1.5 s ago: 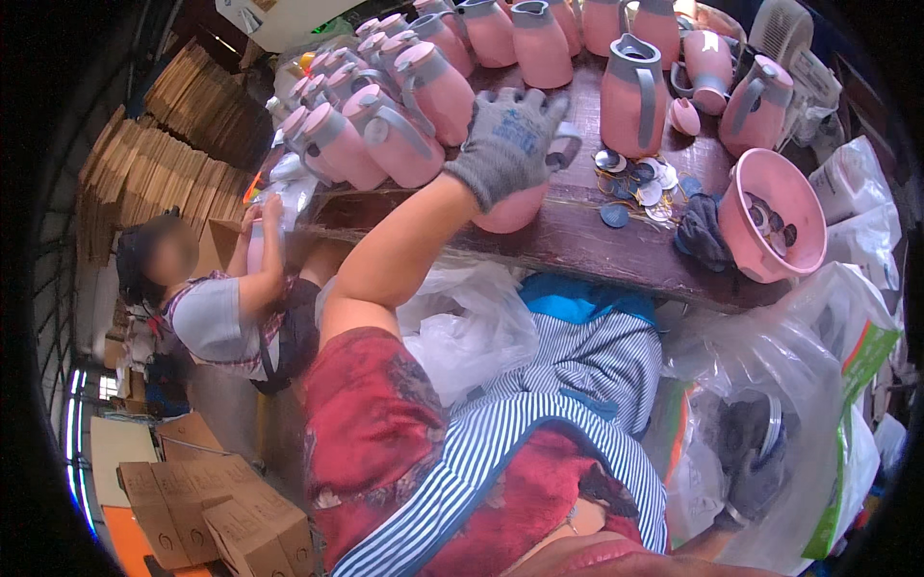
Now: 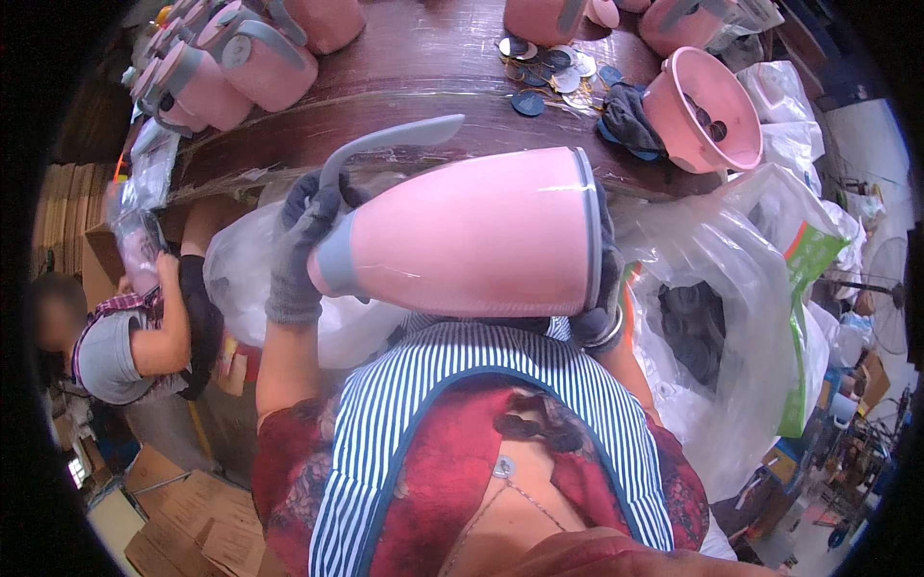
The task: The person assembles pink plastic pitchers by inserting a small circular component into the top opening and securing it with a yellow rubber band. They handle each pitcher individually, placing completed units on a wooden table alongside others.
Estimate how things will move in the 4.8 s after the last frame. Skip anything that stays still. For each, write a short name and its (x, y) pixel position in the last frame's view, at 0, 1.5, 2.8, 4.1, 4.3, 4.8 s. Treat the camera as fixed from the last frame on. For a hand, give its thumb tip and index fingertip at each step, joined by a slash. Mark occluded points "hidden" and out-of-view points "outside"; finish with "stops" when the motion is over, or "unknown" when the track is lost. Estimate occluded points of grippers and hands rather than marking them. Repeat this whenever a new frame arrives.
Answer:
pink pitcher with grey handle: (459, 235) (484, 200) (473, 206) (262, 138) (213, 154) (185, 138)
round tag with yellow band: hidden (529, 154) (456, 174) (231, 150) (198, 148) (153, 155)
left hand: (328, 194)/(339, 175) (487, 191)/(456, 155) (476, 160)/(479, 109) (253, 200)/(239, 174) (216, 168)/(212, 153) (172, 167)/(160, 165)
right hand: (567, 300)/(554, 201) (544, 149)/(541, 143) (510, 154)/(486, 119) (488, 245)/(502, 186) (544, 262)/(558, 226) (584, 350)/(607, 328)

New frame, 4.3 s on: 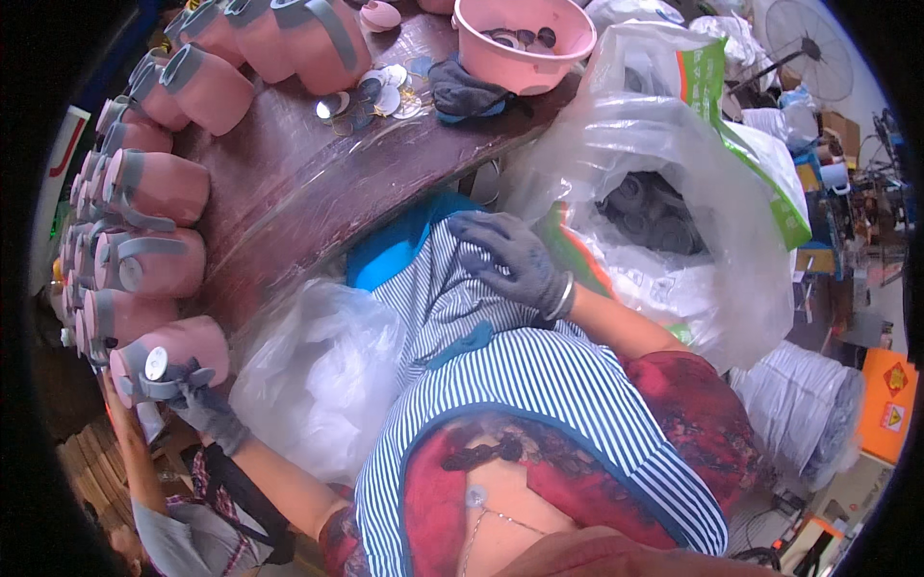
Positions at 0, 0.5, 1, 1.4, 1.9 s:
pink pitcher with grey handle: (170, 359) (142, 359) (139, 345) (132, 352) (132, 352)
round tag with yellow band: (156, 364) (127, 389) (125, 375) stops
large clear-lined sack of dark parts: (657, 202) (657, 202) (656, 236) (671, 218) (655, 226)
left hand: (180, 370)/(168, 360) (148, 389)/(138, 394) (155, 376)/(150, 382) (180, 315)/(155, 306) (441, 189)/(468, 166)
right hand: (469, 265)/(458, 228) (565, 307)/(570, 275) (625, 292)/(638, 267) (722, 229)/(729, 221) (673, 287)/(677, 269)

